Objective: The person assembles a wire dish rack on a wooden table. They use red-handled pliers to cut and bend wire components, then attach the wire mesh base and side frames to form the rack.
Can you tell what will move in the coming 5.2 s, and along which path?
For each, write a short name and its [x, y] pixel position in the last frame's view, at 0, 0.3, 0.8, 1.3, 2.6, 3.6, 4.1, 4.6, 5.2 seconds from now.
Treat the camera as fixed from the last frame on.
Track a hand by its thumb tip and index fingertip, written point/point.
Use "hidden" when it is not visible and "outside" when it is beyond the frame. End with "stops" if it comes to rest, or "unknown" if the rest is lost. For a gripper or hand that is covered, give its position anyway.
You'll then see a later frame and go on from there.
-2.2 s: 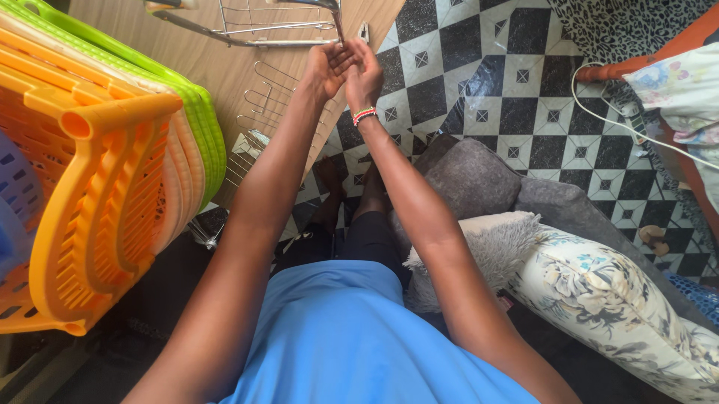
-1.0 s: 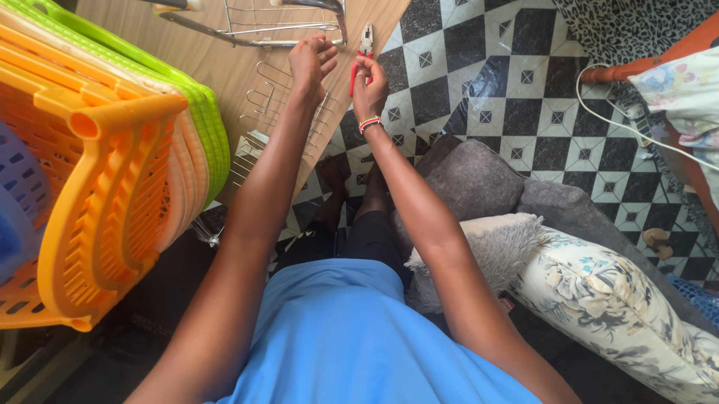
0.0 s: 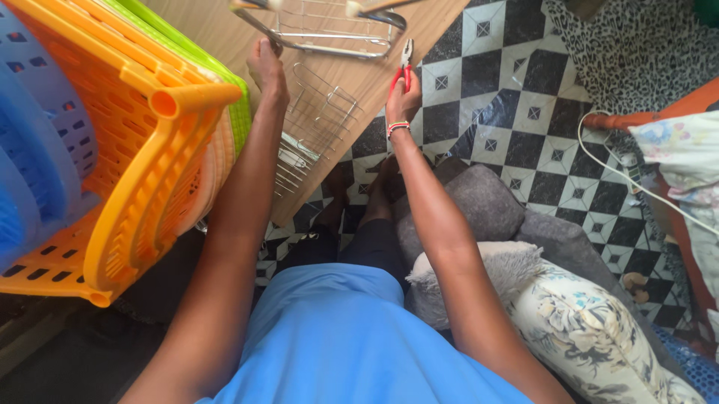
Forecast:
red-handled pliers: [404, 67] [399, 80] [393, 84] [364, 64] [440, 51] [440, 51] [440, 51] [440, 51] [466, 30]
left hand: [264, 39]/[275, 39] [243, 17]/[243, 4] [265, 8]/outside [207, 85]/[205, 82] outside outside outside outside [505, 20]/[486, 20]
right hand: [403, 78]/[407, 68] [396, 87]/[404, 74] [390, 93]/[396, 73] [380, 114]/[379, 98] outside outside outside outside outside

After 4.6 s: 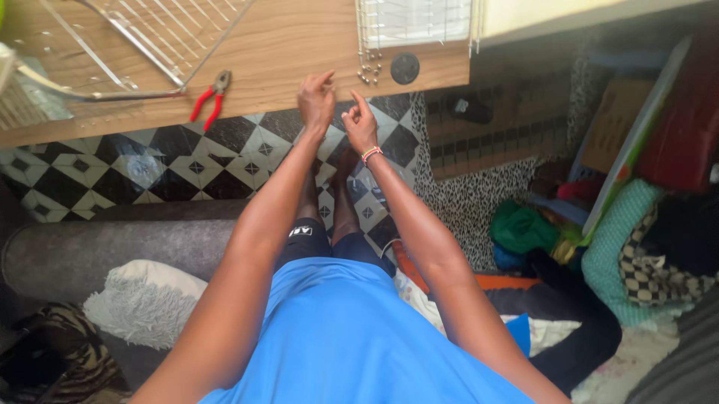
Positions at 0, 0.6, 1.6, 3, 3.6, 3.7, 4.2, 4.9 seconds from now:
red-handled pliers: [212, 97] [234, 97] [107, 80] outside [21, 49] [40, 51] [86, 44] [78, 42]
left hand: [330, 88]/[331, 71] [234, 110]/[218, 98] [21, 107]/[37, 104] outside outside outside outside outside
right hand: [344, 114]/[354, 89] [301, 108]/[298, 98] [78, 122]/[54, 93] outside outside outside [39, 55]/[48, 36] [20, 51]/[25, 25]

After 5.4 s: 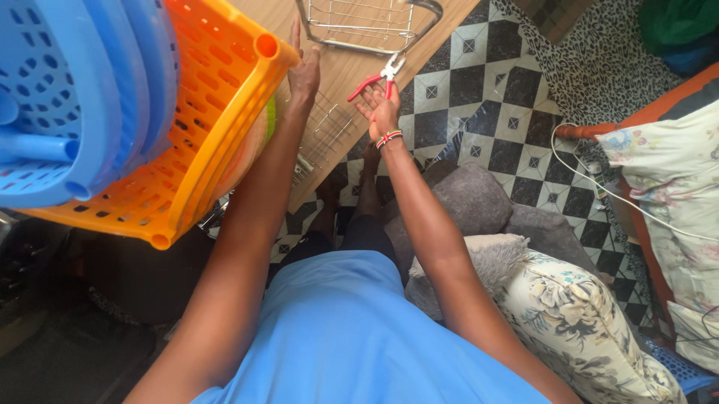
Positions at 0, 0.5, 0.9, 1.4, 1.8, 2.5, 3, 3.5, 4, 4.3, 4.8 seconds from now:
red-handled pliers: [383, 77] [369, 88] [350, 91] [340, 94] [337, 92] [337, 88] [341, 96] [345, 96] [343, 99] [335, 106] hidden
chrome dish rack frame with looped sides: [365, 19] [375, 24] [386, 31] [391, 28] [392, 26] [391, 33] [373, 31] stops
left hand: [315, 51]/[294, 21] [304, 75]/[307, 43] [313, 72]/[323, 46] [319, 78]/[331, 49] [318, 79]/[329, 51] [322, 81]/[330, 52] [320, 66]/[328, 67] [296, 63]/[321, 66] [297, 65]/[319, 65] [307, 67]/[325, 69] [318, 71]/[329, 71]
right hand: [377, 91]/[382, 74] [364, 98]/[369, 80] [353, 110]/[347, 87] [346, 101]/[338, 91] [345, 97]/[336, 88] [342, 99]/[344, 82] [343, 105]/[346, 85] [346, 106]/[348, 92] [343, 107]/[350, 90] [339, 114]/[340, 89] [340, 117]/[337, 91]

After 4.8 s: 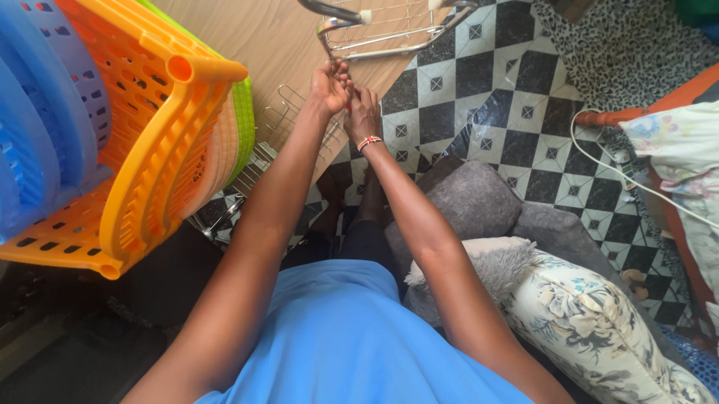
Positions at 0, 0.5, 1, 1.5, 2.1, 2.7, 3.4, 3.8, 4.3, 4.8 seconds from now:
small metal screw: hidden hidden hidden hidden [309, 113] [320, 120] [496, 17] outside outside outside
left hand: [328, 57]/[340, 57] [327, 53]/[333, 52] [320, 45]/[332, 53] [322, 57]/[334, 61] [299, 113]/[300, 107] [309, 134]/[315, 118] [503, 13]/[494, 7] outside outside outside
right hand: [350, 108]/[347, 80] [351, 113]/[343, 87] [350, 118]/[342, 85] [350, 116]/[341, 87] [323, 127]/[320, 109] [328, 135]/[327, 121] [498, 24]/[495, 10] outside outside outside

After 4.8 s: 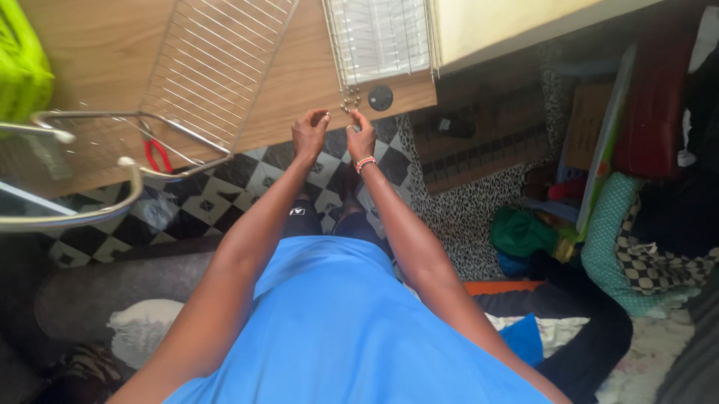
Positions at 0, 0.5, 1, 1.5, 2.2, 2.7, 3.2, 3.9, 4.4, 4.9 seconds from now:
chrome dish rack frame with looped sides: [213, 67] [213, 67] [213, 67] [213, 67] [138, 38] outside outside outside [95, 11] [121, 18]
left hand: [327, 116]/[325, 111] [331, 117]/[328, 112] [292, 134]/[288, 125] [154, 174]/[130, 179] [103, 148]/[97, 146] [33, 106]/[23, 99] outside outside [170, 71]/[178, 58] [206, 35]/[203, 9]
right hand: [349, 123]/[352, 107] [355, 131]/[353, 110] [355, 132]/[353, 114] [257, 56]/[247, 42] outside outside outside [177, 4]/outside [243, 50]/[241, 47] [255, 38]/[248, 24]

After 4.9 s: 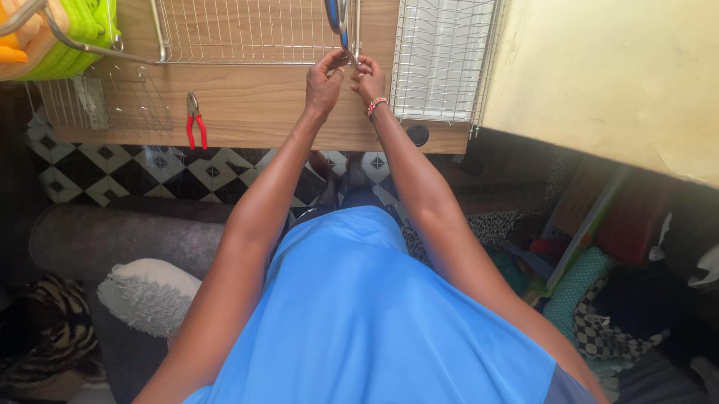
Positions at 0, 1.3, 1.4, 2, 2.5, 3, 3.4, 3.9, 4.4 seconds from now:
small metal screw: hidden hidden [347, 84] [328, 109] [335, 139] [372, 140] [374, 138] hidden hidden
left hand: [341, 71]/[348, 50] [340, 83]/[342, 66] [341, 86]/[342, 73] [324, 116]/[323, 106] [334, 138]/[332, 138] [370, 141]/[370, 136] [373, 142]/[369, 138] [294, 141]/[290, 132] [121, 95]/[105, 81]
right hand: [361, 71]/[358, 57] [361, 66]/[362, 64] [358, 70]/[356, 71] [333, 111]/[332, 101] [336, 140]/[336, 134] [389, 156]/[388, 147] [395, 156]/[393, 148] [353, 125]/[351, 115] [320, 59]/[335, 21]

